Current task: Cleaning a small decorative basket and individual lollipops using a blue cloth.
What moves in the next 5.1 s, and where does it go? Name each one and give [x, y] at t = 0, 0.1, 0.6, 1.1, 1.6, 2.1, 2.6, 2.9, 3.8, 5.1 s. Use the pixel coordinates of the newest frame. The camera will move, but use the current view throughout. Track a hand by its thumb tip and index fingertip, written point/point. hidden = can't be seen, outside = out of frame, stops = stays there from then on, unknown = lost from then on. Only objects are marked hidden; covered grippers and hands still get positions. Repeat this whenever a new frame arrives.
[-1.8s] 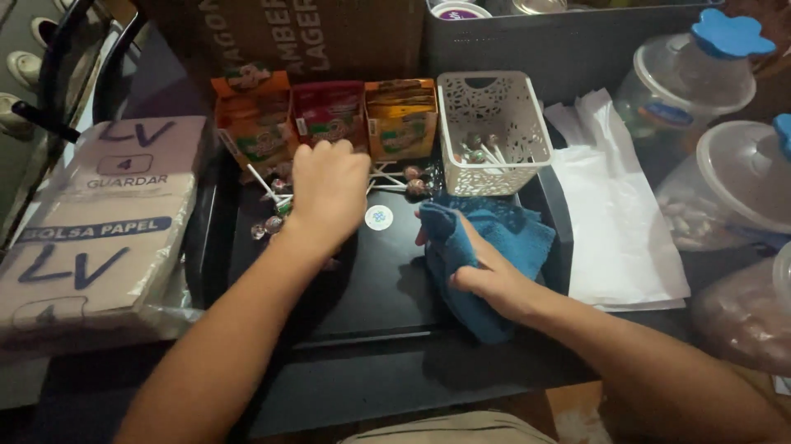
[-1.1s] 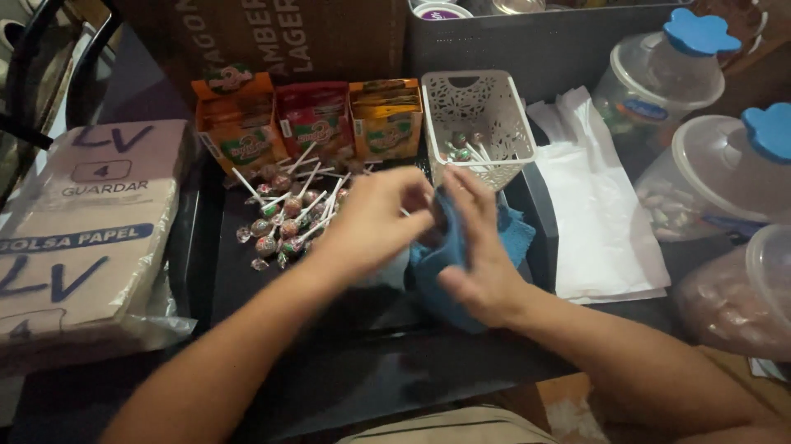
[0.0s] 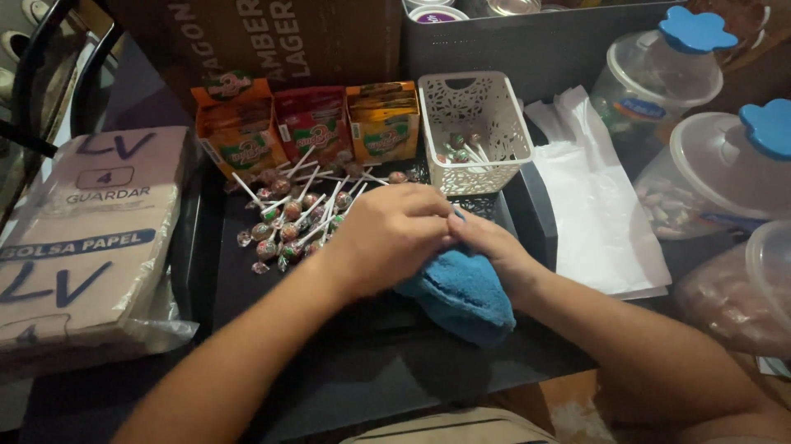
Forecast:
blue cloth: [460, 290] [459, 289] [451, 279] [446, 276] [433, 257] [458, 264] [472, 270] [458, 264] [453, 266] [466, 274]
wrapped lollipop: [404, 190] [404, 190] [404, 190] [404, 190] [417, 199] [431, 210] [447, 222] [435, 113] hidden hidden
wrapped lollipop: [397, 178] [397, 178] [397, 178] [397, 178] [397, 178] [397, 178] hidden hidden [406, 156] hidden
left hand: [462, 233]/[448, 233] [441, 233]/[448, 229] [435, 99]/[440, 110] [392, 131]/[398, 135] [380, 172]/[377, 175] [432, 235]/[434, 239] [447, 246]/[461, 198] [439, 123]/[445, 109] [406, 164]/[402, 152] [440, 221]/[469, 205]
right hand: [451, 224]/[426, 215] [444, 233]/[419, 221] [413, 256]/[401, 255] [431, 268]/[416, 236] [442, 226]/[426, 224] [439, 253]/[437, 192] [469, 230]/[440, 259] [424, 259]/[439, 277] [432, 268]/[413, 253] [454, 217]/[440, 253]

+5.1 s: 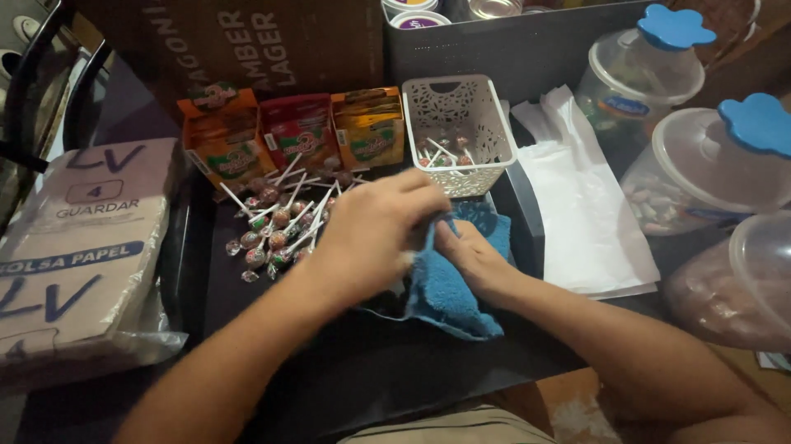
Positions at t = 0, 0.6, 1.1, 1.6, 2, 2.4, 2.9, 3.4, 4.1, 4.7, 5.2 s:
blue cloth: [447, 277] [440, 275] [434, 274] [425, 265] [451, 267] [438, 269] [433, 272] [425, 269] [433, 255] [447, 262] [448, 267]
wrapped lollipop: hidden hidden hidden hidden hidden hidden hidden hidden [402, 199] [432, 220] [403, 192]
left hand: [415, 227]/[443, 210] [473, 125]/[435, 132] [335, 209]/[351, 205] [379, 256]/[384, 254] [422, 238]/[440, 206] [406, 195]/[388, 178] [451, 98]/[418, 79] [323, 190]/[312, 196] [404, 242]/[406, 231] [396, 243]/[409, 246] [384, 186]/[415, 160]
right hand: [433, 221]/[421, 258] [413, 254]/[428, 275] [421, 255]/[403, 228] [426, 242]/[435, 171] [434, 228]/[418, 244] [418, 233]/[426, 256] [409, 247]/[420, 264] [416, 236]/[403, 224] [445, 220]/[437, 163] [423, 240]/[409, 196] [409, 258]/[415, 268]

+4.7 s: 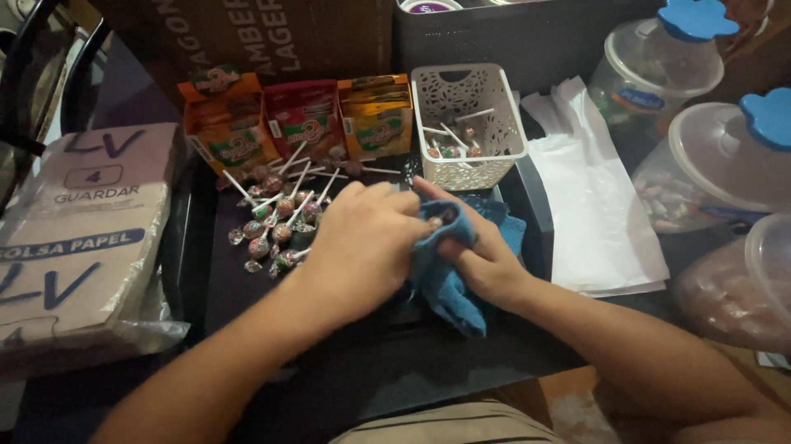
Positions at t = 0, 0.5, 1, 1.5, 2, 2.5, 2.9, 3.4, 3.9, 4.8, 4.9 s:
blue cloth: [460, 259] [459, 264] [461, 265] [450, 274] [454, 259] [459, 258] [461, 261] [455, 267] [467, 264] stops
wrapped lollipop: [445, 216] [419, 187] hidden hidden hidden hidden hidden hidden hidden hidden hidden
wrapped lollipop: hidden hidden hidden hidden [436, 197] [440, 155] [444, 126] [447, 95] hidden hidden hidden
left hand: [408, 239]/[421, 242] [398, 181]/[432, 154] [449, 126]/[471, 135] [351, 176]/[354, 172] [444, 222]/[437, 218] [405, 239]/[409, 232] [431, 231]/[448, 192] [460, 93]/[429, 76] [467, 129]/[476, 124] [462, 136]/[457, 135] [450, 104]/[454, 108]
right hand: [435, 236]/[422, 191] [418, 254]/[425, 264] [415, 261]/[409, 265] [415, 252]/[416, 265] [437, 258]/[457, 162] [437, 245]/[433, 171] [457, 221]/[444, 253] [416, 259]/[411, 262] [414, 264]/[412, 266] [412, 273]/[419, 273] [413, 274]/[416, 274]

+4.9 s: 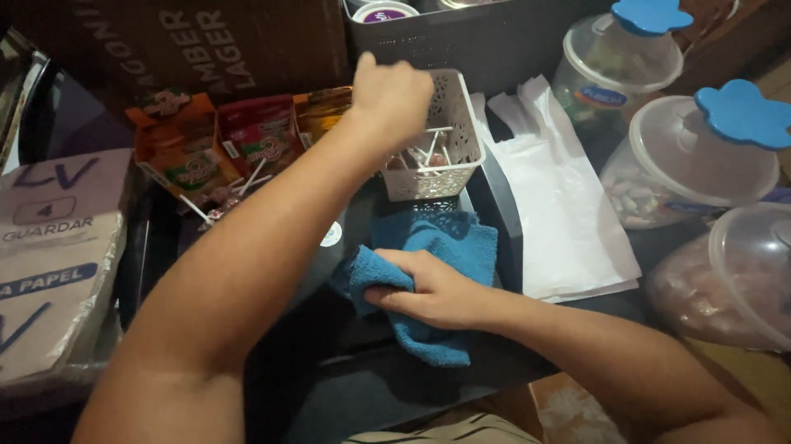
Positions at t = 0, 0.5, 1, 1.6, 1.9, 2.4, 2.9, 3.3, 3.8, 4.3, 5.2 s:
blue cloth: [426, 281] [423, 279] [424, 280] [424, 280] [426, 278] [426, 276] [431, 283] [420, 261] [421, 273] [419, 273] [422, 289]
wrapped lollipop: hidden hidden hidden hidden hidden hidden hidden hidden [381, 207] [407, 221] hidden
left hand: [408, 112]/[413, 115] [438, 97]/[427, 89] [425, 105]/[421, 98] [415, 87]/[419, 89] [417, 112]/[420, 111] [424, 142]/[425, 134] [366, 148]/[357, 135] [271, 261]/[271, 261] [385, 202]/[383, 212] [397, 249]/[385, 251] [390, 135]/[423, 125]
right hand: [368, 293]/[373, 293] [369, 295]/[370, 293] [368, 294]/[369, 293] [369, 297]/[372, 296] [371, 297]/[371, 296] [373, 293]/[372, 292] [382, 282]/[367, 260] [408, 232]/[382, 225] [394, 261]/[401, 188] [404, 249]/[411, 171] [371, 270]/[357, 259]

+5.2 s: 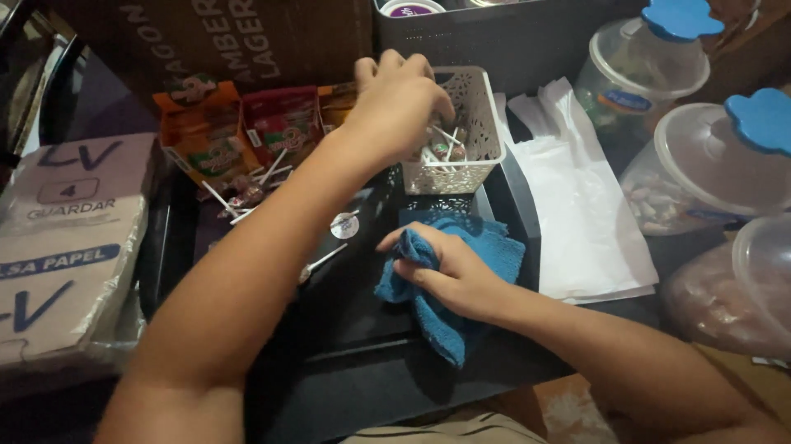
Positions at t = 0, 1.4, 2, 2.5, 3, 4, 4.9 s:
blue cloth: [447, 281] [440, 272] [434, 262] [429, 285] [433, 274] [436, 262] [451, 289]
wrapped lollipop: [305, 271] hidden [408, 165] [447, 75] hidden hidden hidden
wrapped lollipop: hidden hidden hidden hidden hidden [399, 212] [395, 124]
left hand: [416, 129]/[449, 120] [399, 208]/[426, 216] [415, 162]/[416, 166] [457, 91]/[440, 83] [319, 192]/[313, 182] [417, 217]/[424, 217] [406, 140]/[396, 111]
right hand: [397, 261]/[382, 250] [436, 252]/[436, 166] [419, 230]/[414, 244] [395, 264]/[400, 273] [405, 245]/[401, 210] [424, 236]/[438, 162] [401, 252]/[424, 276]

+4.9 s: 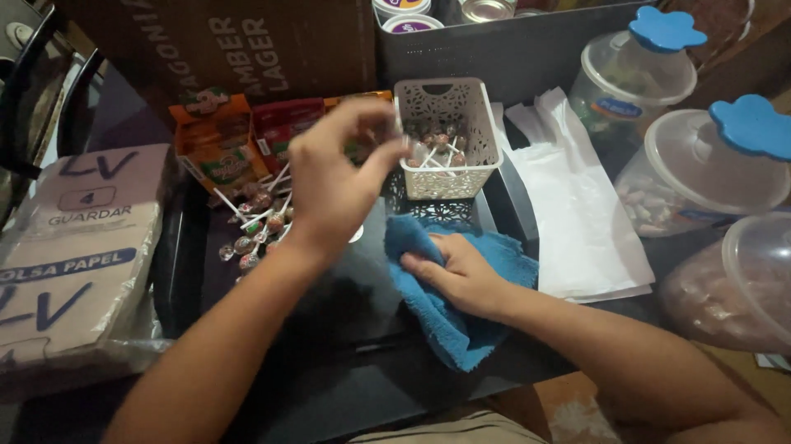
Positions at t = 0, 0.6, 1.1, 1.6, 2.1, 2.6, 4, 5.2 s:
blue cloth: [455, 290] [451, 291] [446, 270] [437, 263] [460, 262] [465, 268] [429, 265] [445, 274]
wrapped lollipop: hidden hidden hidden [398, 205] [408, 220] [422, 240] hidden hidden
wrapped lollipop: hidden hidden hidden [281, 259] [281, 259] hidden [329, 231] hidden
left hand: [411, 148]/[402, 121] [379, 148]/[372, 145] [311, 210]/[306, 214] [425, 228]/[424, 233] [406, 251]/[390, 270] [440, 253]/[423, 237] [314, 239]/[315, 236] [406, 215]/[408, 196]
right hand: [407, 255]/[428, 277] [402, 266]/[403, 266] [430, 225]/[423, 224] [407, 265]/[404, 190] [417, 251]/[404, 205] [427, 256]/[422, 252] [417, 234]/[407, 220] [413, 258]/[405, 251]

